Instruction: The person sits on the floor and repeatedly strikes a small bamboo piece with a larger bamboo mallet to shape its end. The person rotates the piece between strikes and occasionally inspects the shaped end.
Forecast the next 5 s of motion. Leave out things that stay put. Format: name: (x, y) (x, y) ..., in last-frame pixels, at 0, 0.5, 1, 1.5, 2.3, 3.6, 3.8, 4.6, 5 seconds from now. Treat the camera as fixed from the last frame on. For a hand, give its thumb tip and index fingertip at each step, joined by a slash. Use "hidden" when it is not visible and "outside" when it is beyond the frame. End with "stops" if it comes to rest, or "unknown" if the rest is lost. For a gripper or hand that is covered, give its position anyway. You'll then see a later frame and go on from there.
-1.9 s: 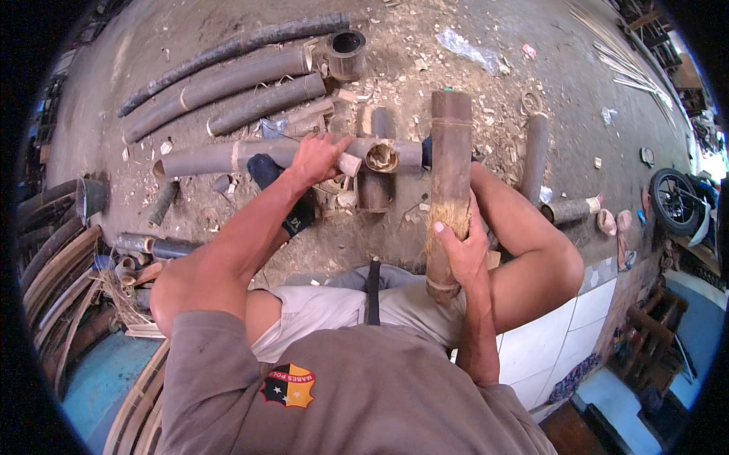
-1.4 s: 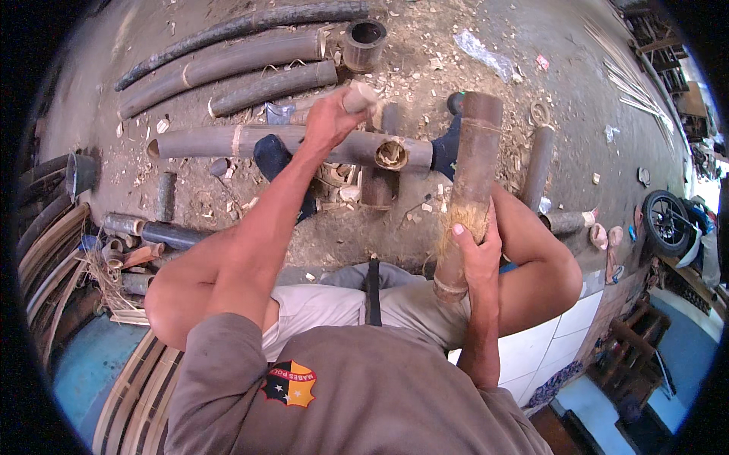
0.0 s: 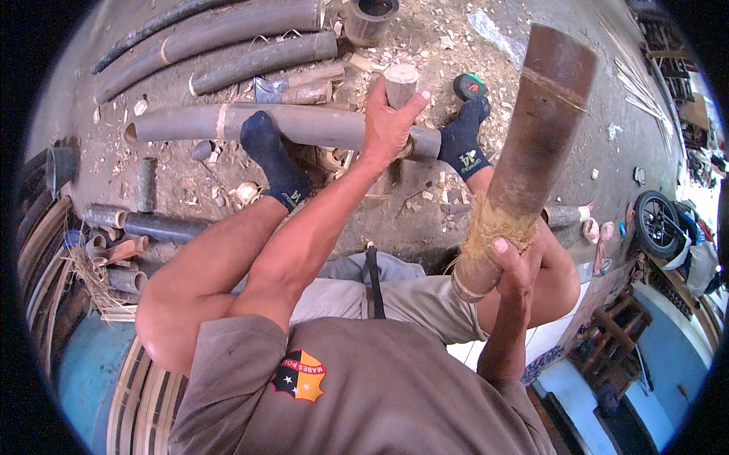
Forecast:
thick bamboo mallet: (526, 159) (516, 150) (441, 82) (522, 107) (515, 121) (505, 140) (502, 139) (517, 97) (436, 116)
chisel with round wooden handle: (400, 88) (398, 92) (408, 100) (407, 103) (408, 91) (403, 89) (404, 93) (410, 98) (401, 120)
left hand: (427, 92)/(412, 81) (425, 96)/(414, 90) (436, 102)/(422, 89) (430, 112)/(419, 103) (435, 101)/(423, 91) (425, 101)/(414, 99) (430, 107)/(419, 103) (435, 112)/(421, 102) (436, 123)/(424, 113)
right hand: (496, 240)/(501, 199) (490, 228)/(506, 178) (483, 139)/(488, 73) (501, 154)/(529, 89) (503, 170)/(537, 108) (494, 190)/(537, 123) (491, 187)/(530, 122) (480, 135)/(510, 71) (465, 177)/(478, 108)

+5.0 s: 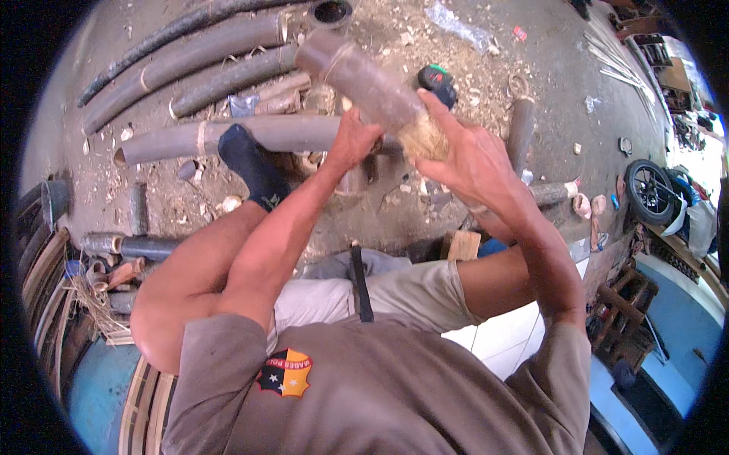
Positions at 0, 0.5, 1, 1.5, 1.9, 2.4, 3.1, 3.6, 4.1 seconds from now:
thick bamboo mallet: (391, 105) (450, 116) (445, 120) (434, 90) (354, 72) (360, 66) (397, 87) (418, 91) (372, 63)
chisel with round wooden handle: (364, 116) (358, 90) (349, 86) (346, 89) (340, 103) (339, 105) (357, 97) (343, 99) (333, 102)
left hand: (398, 114)/(386, 106) (388, 98)/(371, 95) (374, 88)/(363, 83) (368, 91)/(360, 88) (363, 100)/(357, 96) (362, 106)/(357, 104) (375, 104)/(368, 100) (367, 101)/(361, 101) (359, 110)/(357, 113)
right hand: (427, 158)/(431, 90) (445, 179)/(478, 113) (446, 177)/(478, 120) (432, 143)/(459, 77) (400, 113)/(389, 45) (398, 136)/(385, 63) (411, 147)/(429, 72) (428, 143)/(448, 67) (390, 123)/(388, 46)

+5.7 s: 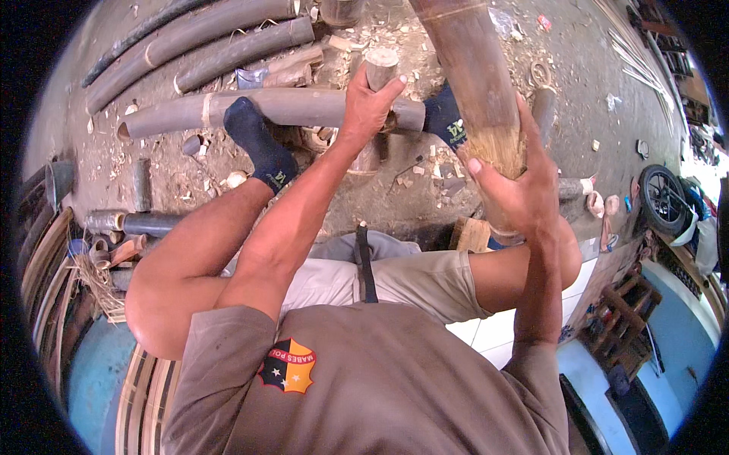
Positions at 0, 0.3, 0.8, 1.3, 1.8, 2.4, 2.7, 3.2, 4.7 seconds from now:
thick bamboo mallet: (483, 108) (491, 86) (462, 70) (433, 65) (480, 91) (462, 100) (500, 109) (505, 112) (429, 142)
chisel with round wooden handle: (380, 69) (382, 67) (386, 69) (383, 77) (368, 64) (359, 67) (373, 82) (353, 71) (386, 98)
left hand: (404, 78)/(394, 69) (406, 77)/(396, 67) (410, 79)/(398, 60) (408, 90)/(396, 73) (397, 72)/(384, 65) (391, 75)/(379, 71) (398, 86)/(385, 79) (383, 71)/(368, 63) (410, 109)/(402, 91)
right hand: (474, 160)/(519, 90) (474, 132)/(522, 56) (452, 117)/(489, 49) (438, 115)/(469, 45) (465, 150)/(518, 82) (448, 162)/(490, 101) (451, 172)/(520, 102) (457, 186)/(513, 123) (417, 198)/(455, 151)

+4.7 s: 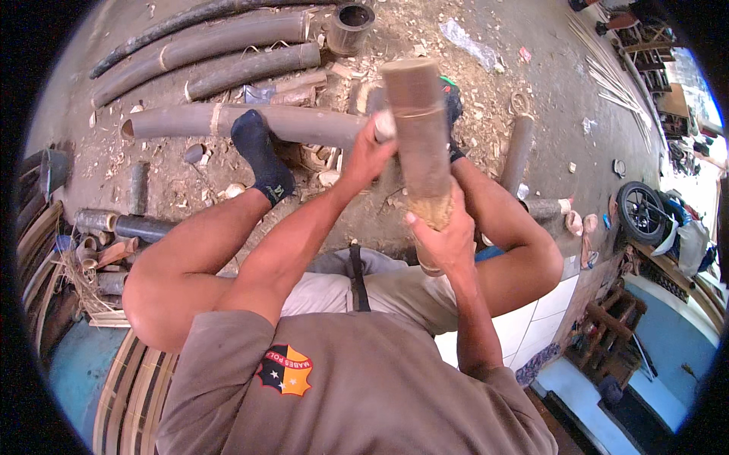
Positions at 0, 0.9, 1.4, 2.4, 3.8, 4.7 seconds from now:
thick bamboo mallet: (421, 165) (405, 146) (437, 174) (424, 189) (435, 190) (466, 178)
chisel with round wooden handle: (383, 126) (370, 132) (339, 95) (395, 156) (408, 166) (399, 157)
left hand: (403, 136)/(397, 121) (399, 140)/(395, 130) (370, 102)/(359, 99) (408, 169)/(415, 143) (413, 163)/(406, 148) (410, 164)/(408, 143)
right hand: (410, 215)/(444, 173) (401, 198)/(435, 155) (419, 217)/(446, 184) (401, 238)/(433, 200) (416, 223)/(435, 201) (413, 230)/(438, 195)

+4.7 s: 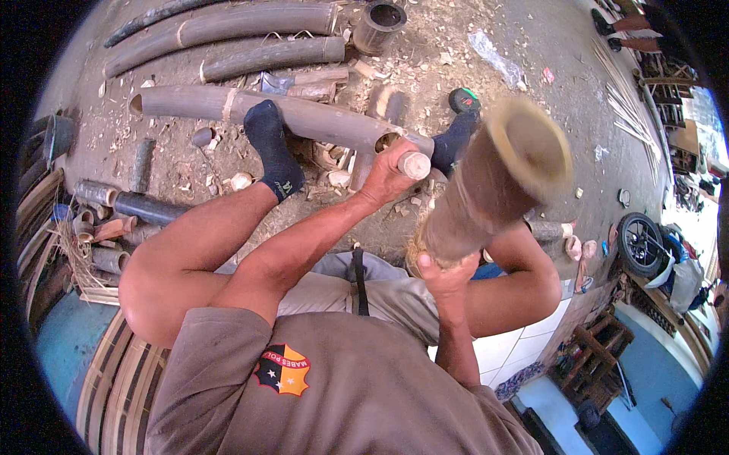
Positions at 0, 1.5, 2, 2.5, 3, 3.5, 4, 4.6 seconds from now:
thick bamboo mallet: (481, 199) (499, 239) (424, 202) (469, 212) (461, 199) (432, 126) (354, 149) (485, 142)
chisel with round wooden handle: (412, 165) (419, 192) (402, 167) (375, 87) (351, 117) (354, 122) (348, 126) (341, 132)
left hand: (423, 174)/(423, 152) (415, 195)/(421, 176) (421, 177)/(419, 154) (392, 105)/(373, 93) (379, 125)/(364, 109) (381, 128)/(370, 113) (362, 140)/(349, 121) (366, 128)/(354, 122)
right hand: (421, 245)/(450, 212) (439, 272)/(470, 244) (400, 243)/(420, 220) (442, 240)/(461, 221) (440, 235)/(468, 206) (407, 183)/(473, 81) (396, 186)/(384, 124) (461, 209)/(525, 134)

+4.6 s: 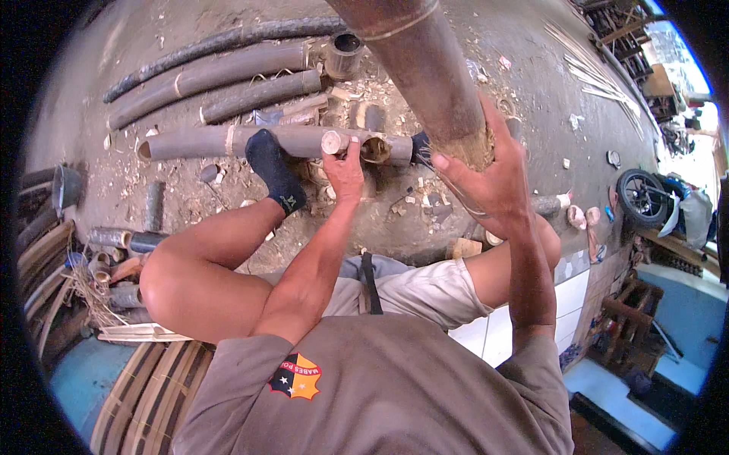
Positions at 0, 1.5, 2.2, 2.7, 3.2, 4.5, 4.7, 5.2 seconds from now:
thick bamboo mallet: (439, 102) (473, 231) (472, 213) (466, 164) hidden hidden hidden hidden
chisel with round wooden handle: (334, 144) outside (470, 70) (439, 72) (498, 101) (487, 113) stops
left hand: (354, 137)/(344, 134) (318, 34)/outside (459, 91)/(481, 61) (431, 93)/(449, 58) (484, 122)/(503, 85) (475, 130)/(488, 99) (470, 129)/(482, 96) (477, 130)/(485, 98)
right hand: (435, 159)/(470, 89) (452, 238)/(468, 236) (463, 224)/(486, 217) (455, 177)/(470, 178) (470, 136)/(462, 146) (439, 125)/(451, 134) (437, 122)/(449, 131) (436, 120)/(449, 129)

